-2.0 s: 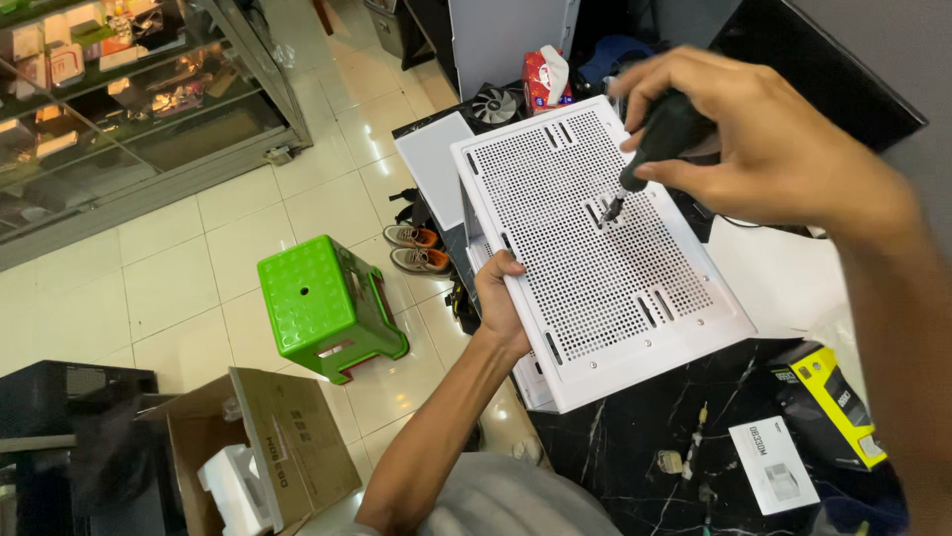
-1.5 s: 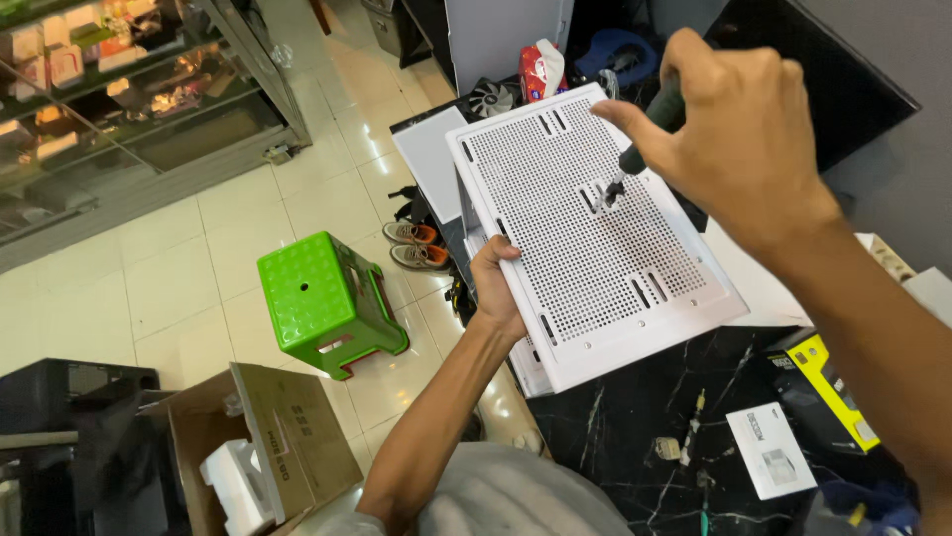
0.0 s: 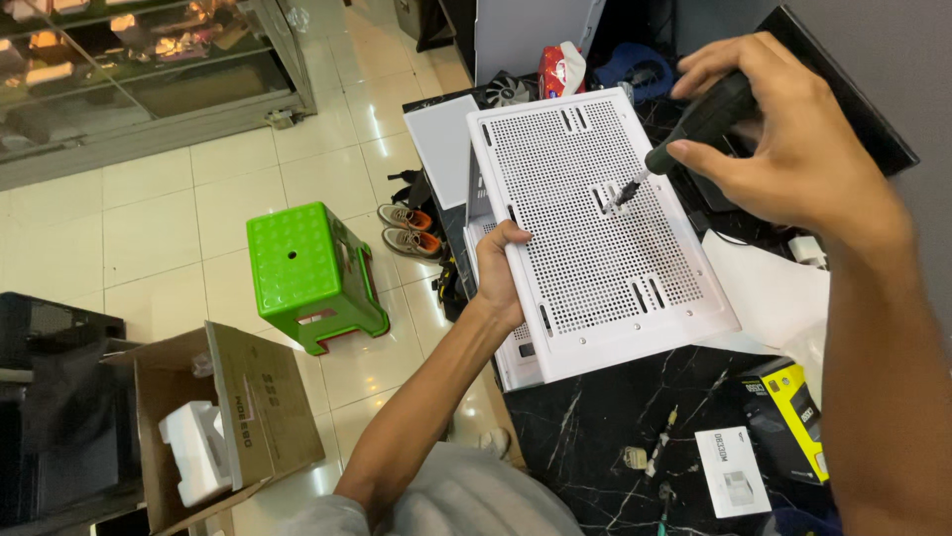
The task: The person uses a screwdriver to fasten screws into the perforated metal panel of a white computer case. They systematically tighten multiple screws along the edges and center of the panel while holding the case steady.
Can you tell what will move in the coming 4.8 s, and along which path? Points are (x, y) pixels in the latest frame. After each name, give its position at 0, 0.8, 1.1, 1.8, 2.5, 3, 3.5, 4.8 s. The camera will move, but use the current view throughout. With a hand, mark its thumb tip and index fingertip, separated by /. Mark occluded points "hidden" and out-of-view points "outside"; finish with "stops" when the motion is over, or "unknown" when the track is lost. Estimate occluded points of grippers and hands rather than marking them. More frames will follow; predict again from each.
green-handled screwdriver: (681, 140) (662, 138) (640, 132) (656, 141) (666, 152) (660, 148) (762, 133) (671, 151)
left hand: (529, 240)/(551, 223) (527, 242)/(545, 226) (527, 239)/(544, 227) (530, 237)/(547, 229) (530, 237)/(546, 224) (526, 245)/(544, 229) (520, 253)/(546, 233) (474, 212)/(509, 224)
right hand: (658, 149)/(685, 99) (643, 139)/(685, 88) (627, 133)/(649, 77) (648, 132)/(674, 90) (637, 119)/(702, 84) (650, 148)/(678, 95) (763, 113)/(838, 78) (670, 148)/(726, 100)

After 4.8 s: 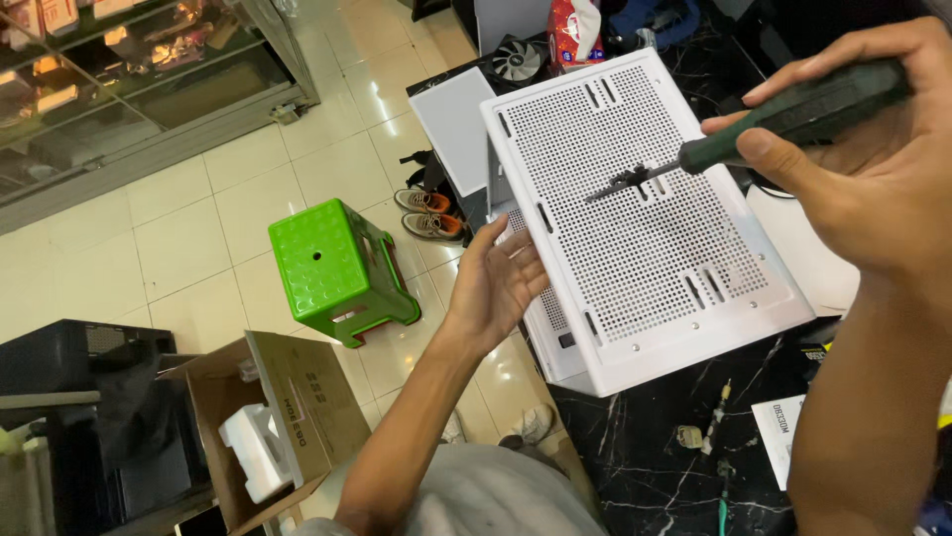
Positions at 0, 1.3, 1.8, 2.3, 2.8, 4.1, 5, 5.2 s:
green-handled screwdriver: (744, 138) (614, 275) (741, 320) (756, 327) (719, 322) (726, 320) (660, 312) (657, 310)
left hand: (506, 218)/(544, 222) (429, 253)/(425, 246) (545, 261)/(557, 247) (562, 259)/(567, 258) (536, 254)/(549, 252) (568, 293)/(607, 292) (583, 297)/(608, 279) (585, 297)/(605, 272)
right hand: (743, 133)/(819, 71) (634, 284)/(733, 255) (783, 342)/(901, 342) (806, 362)/(921, 358) (750, 355)/(861, 367) (710, 321)/(795, 252) (643, 334)/(663, 241) (625, 283)/(652, 251)

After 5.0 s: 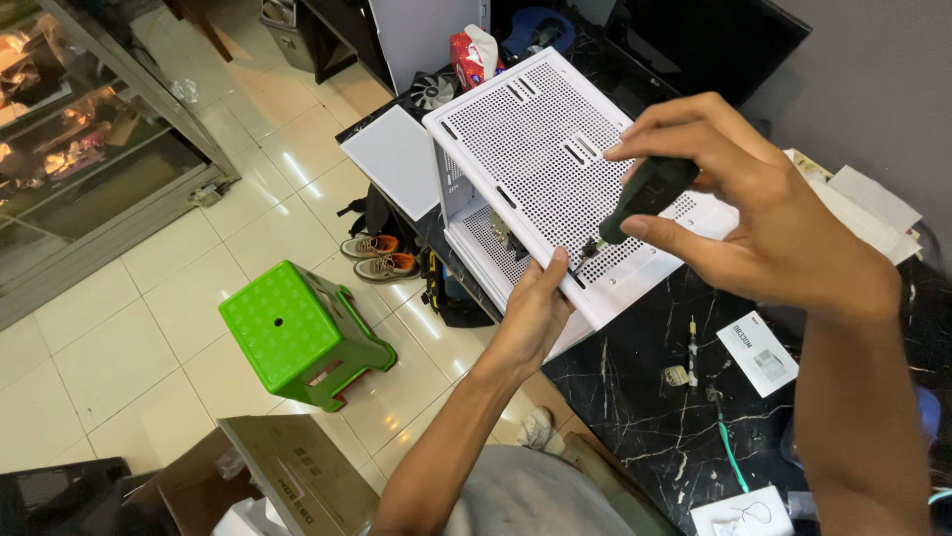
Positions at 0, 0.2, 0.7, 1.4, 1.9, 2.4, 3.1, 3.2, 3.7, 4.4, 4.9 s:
green-handled screwdriver: (632, 208) (629, 208) (631, 205) (618, 216) (633, 197) (616, 218) (622, 221) (622, 208) (621, 214) (633, 209) (631, 220)
left hand: (559, 250)/(573, 234) (561, 249)/(569, 229) (566, 281)/(517, 233) (582, 288)/(562, 256) (586, 287)/(572, 267) (586, 290)/(574, 268) (584, 291)/(568, 265) (584, 292)/(572, 269) (586, 293)/(576, 274) (582, 293)/(573, 265) (584, 292)/(571, 267)
right hand: (624, 232)/(619, 152) (600, 194)/(613, 164) (611, 180)/(603, 132) (592, 236)/(601, 184) (593, 179)/(643, 155) (585, 232)/(598, 190) (596, 240)/(610, 188) (592, 206)/(628, 166) (578, 210)/(620, 168) (593, 202)/(647, 160) (610, 236)/(638, 206)

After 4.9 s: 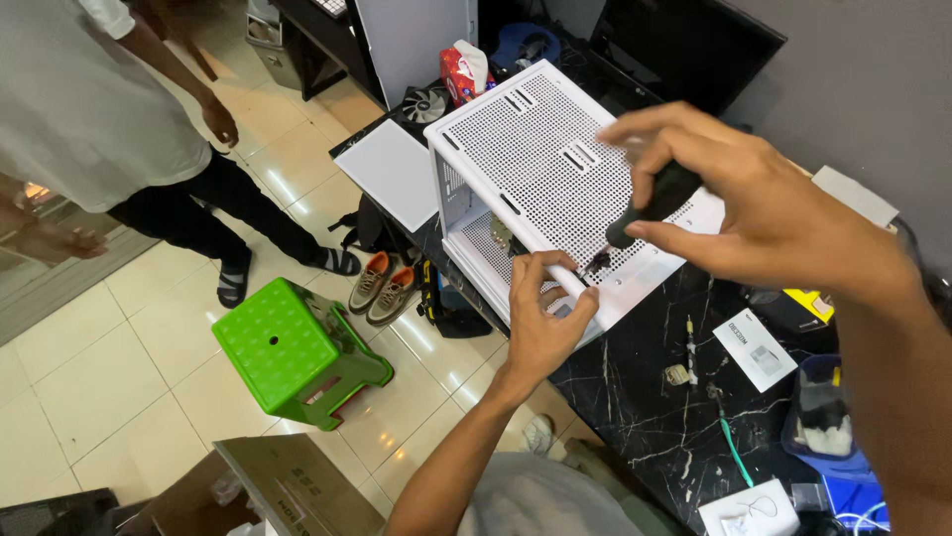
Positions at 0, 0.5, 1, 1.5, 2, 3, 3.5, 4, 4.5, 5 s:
green-handled screwdriver: (643, 213) (642, 205) (636, 205) (634, 199) (627, 223) (451, 193) (545, 121) (524, 111) (449, 136) (449, 330)
left hand: (592, 288)/(578, 264) (592, 288)/(563, 255) (592, 288)/(563, 251) (594, 288)/(565, 249) (593, 290)/(565, 243) (387, 198)/(394, 190) (502, 75)/(510, 70) (479, 37)/(486, 30) (422, 57)/(423, 51) (398, 228)/(407, 228)
right hand: (622, 229)/(650, 199) (607, 200)/(650, 166) (605, 229)/(628, 159) (616, 219)/(646, 155) (606, 234)/(636, 173) (450, 217)/(477, 182) (539, 136)/(577, 135) (522, 136)/(552, 146) (443, 157)/(467, 176) (452, 351)/(484, 385)

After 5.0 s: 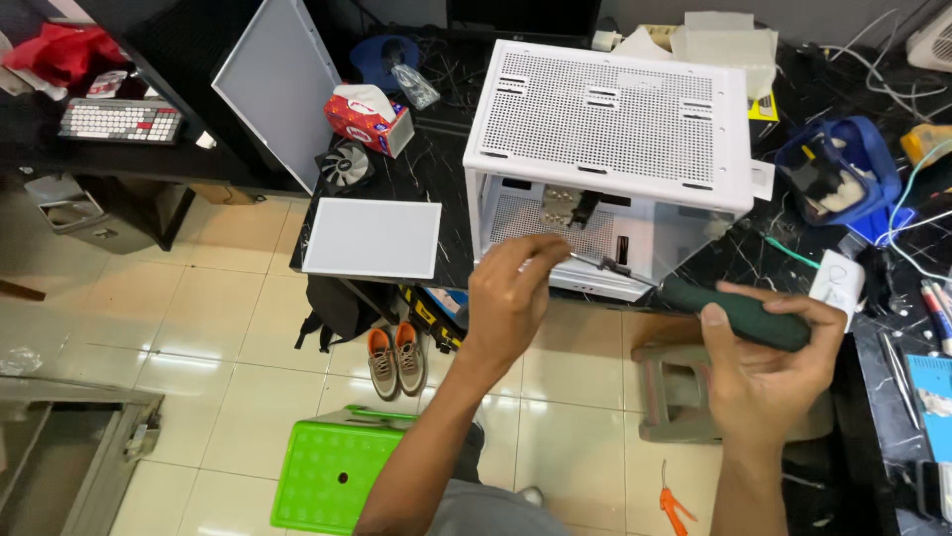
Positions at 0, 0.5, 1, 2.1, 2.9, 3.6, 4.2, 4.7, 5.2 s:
green-handled screwdriver: (690, 296) (767, 390) (677, 330) (425, 106) (361, 73) (361, 69) (409, 161) (603, 267) (724, 247)
black computer case fan: (345, 164) (345, 164) (345, 164) (345, 164) (345, 164) (334, 143) (303, 239) (477, 335) (588, 318)
left hand: (543, 257)/(567, 247) (633, 369)/(661, 366) (530, 295)/(541, 288) (325, 112)/(322, 103) (352, 167)/(331, 141) (356, 169)/(315, 127) (254, 243)/(304, 214) (408, 320)/(485, 278) (525, 285)/(596, 269)
right hand: (717, 307)/(779, 308) (809, 396)/(856, 395) (700, 336)/(759, 341) (445, 102)/(477, 77) (369, 74)/(400, 60) (369, 72)/(394, 61) (429, 165)/(475, 147) (623, 290)/(678, 281) (743, 271)/(778, 254)

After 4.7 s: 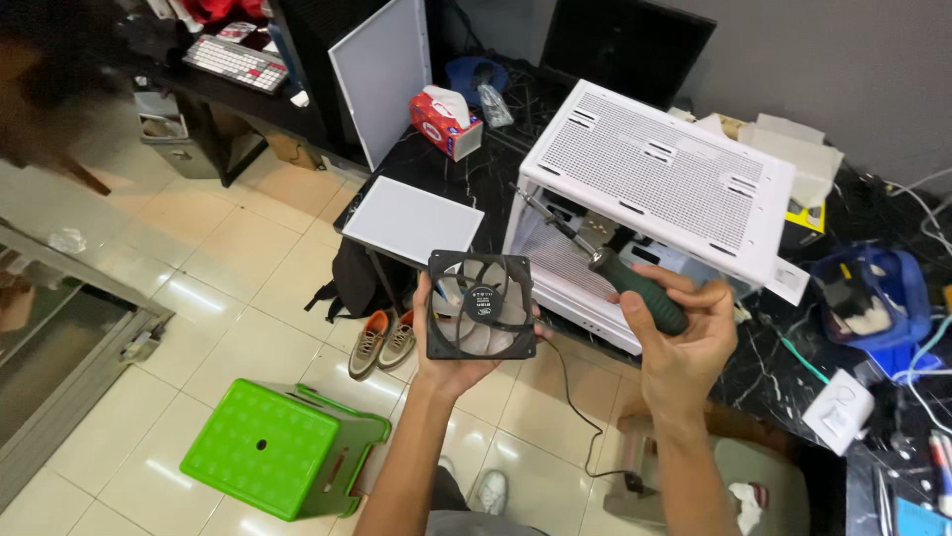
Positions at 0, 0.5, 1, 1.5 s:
green-handled screwdriver: (610, 268) (723, 287) (734, 188) (711, 187)
black computer case fan: (480, 305) (584, 324) (635, 300) (664, 303)
left hand: (426, 270)/(504, 259) (537, 276)/(604, 282) (581, 277)/(647, 262) (607, 286)/(676, 262)
right hand: (622, 291)/(672, 300) (734, 313)/(770, 306) (750, 199)/(755, 186) (726, 197)/(731, 183)

